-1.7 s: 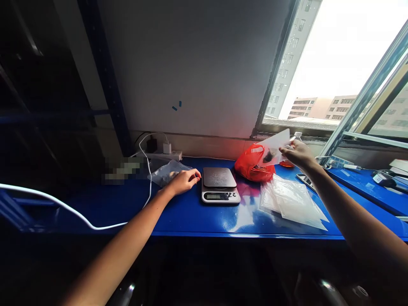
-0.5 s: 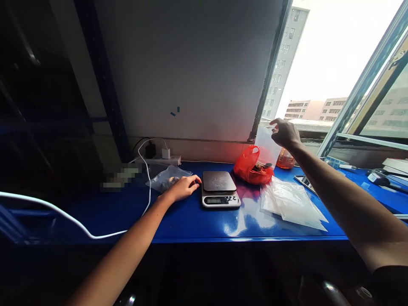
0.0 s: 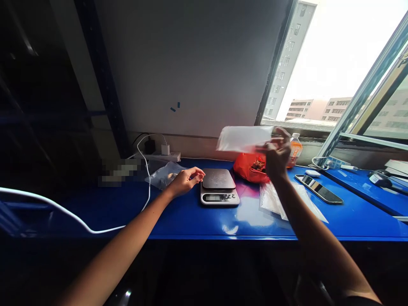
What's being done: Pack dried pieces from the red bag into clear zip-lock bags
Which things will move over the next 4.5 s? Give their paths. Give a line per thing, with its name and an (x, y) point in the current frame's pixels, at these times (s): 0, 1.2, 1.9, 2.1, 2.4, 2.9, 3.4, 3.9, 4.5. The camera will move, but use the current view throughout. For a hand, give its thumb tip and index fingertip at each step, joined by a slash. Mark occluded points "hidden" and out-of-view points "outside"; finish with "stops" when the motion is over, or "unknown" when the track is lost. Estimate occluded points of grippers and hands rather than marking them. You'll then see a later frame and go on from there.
clear zip-lock bag: (245, 139) (191, 202) (206, 213) (209, 214) (211, 213) (222, 203) (224, 196) (222, 191) (301, 186)
clear zip-lock bag: (164, 175) (164, 175) (164, 175) (164, 175) (164, 175) (164, 175) (164, 175) (164, 175) (173, 179)
left hand: (204, 175)/(204, 176) (195, 173)/(194, 177) (203, 180)/(202, 187) (204, 180)/(201, 187) (204, 180)/(198, 189) (206, 180)/(198, 191) (206, 180)/(197, 191) (201, 175)/(199, 182) (182, 166)/(179, 162)
right hand: (258, 148)/(260, 131) (219, 170)/(214, 168) (209, 183)/(206, 183) (209, 182)/(207, 183) (208, 180)/(208, 182) (214, 174)/(216, 175) (223, 169)/(224, 171) (229, 164)/(231, 166) (305, 167)/(314, 173)

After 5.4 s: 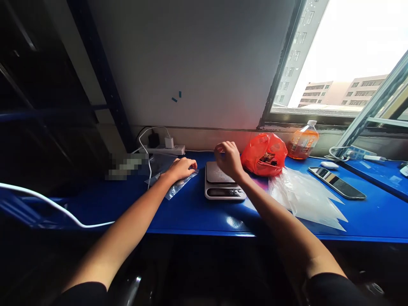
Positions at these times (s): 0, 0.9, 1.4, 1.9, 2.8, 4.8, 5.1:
clear zip-lock bag: (178, 181) (199, 186) (198, 186) (198, 183) (201, 149) (285, 130) (284, 131)
left hand: (194, 170)/(197, 170) (216, 170)/(215, 172) (212, 167)/(213, 168) (207, 169)/(210, 170) (177, 135)/(179, 139) (200, 158)/(200, 158) (201, 159)/(201, 159)
right hand: (218, 150)/(216, 152) (219, 172)/(217, 164) (215, 162)/(216, 167) (208, 163)/(218, 172) (208, 157)/(210, 156) (296, 120)/(300, 122) (299, 115)/(298, 120)

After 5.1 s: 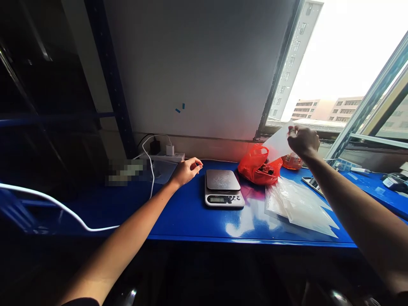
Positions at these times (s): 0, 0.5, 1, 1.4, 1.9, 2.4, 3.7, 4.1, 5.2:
clear zip-lock bag: (279, 144) (272, 128) (200, 156) (193, 167) (194, 175) (196, 199) (207, 196) (220, 193) (209, 196)
left hand: (202, 166)/(202, 167) (210, 171)/(208, 173) (182, 148)/(187, 153) (178, 154)/(180, 155) (185, 156)/(187, 157) (204, 170)/(201, 178) (204, 168)/(201, 177) (206, 167)/(202, 177) (201, 167)/(201, 176)
right hand: (291, 130)/(291, 134) (292, 129)/(286, 123) (214, 168)/(216, 169) (295, 149)/(307, 149) (300, 169)/(313, 168) (209, 174)/(210, 173) (218, 170)/(217, 172) (226, 167)/(225, 168) (227, 172)/(234, 179)

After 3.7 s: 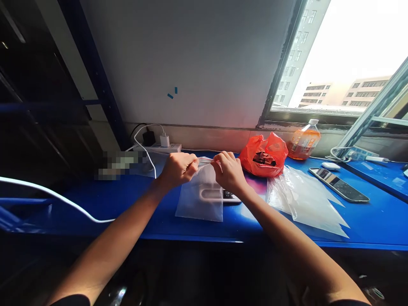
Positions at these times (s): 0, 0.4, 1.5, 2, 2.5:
clear zip-lock bag: (201, 191) (216, 187) (203, 191) (278, 156) (305, 187)
left hand: (196, 161)/(193, 171) (197, 160)/(195, 171) (194, 160)/(194, 169) (177, 159)/(179, 157) (177, 162)/(172, 155)
right hand: (213, 163)/(213, 164) (223, 159)/(222, 160) (222, 165)/(231, 173) (328, 144)/(311, 152) (315, 169)/(327, 178)

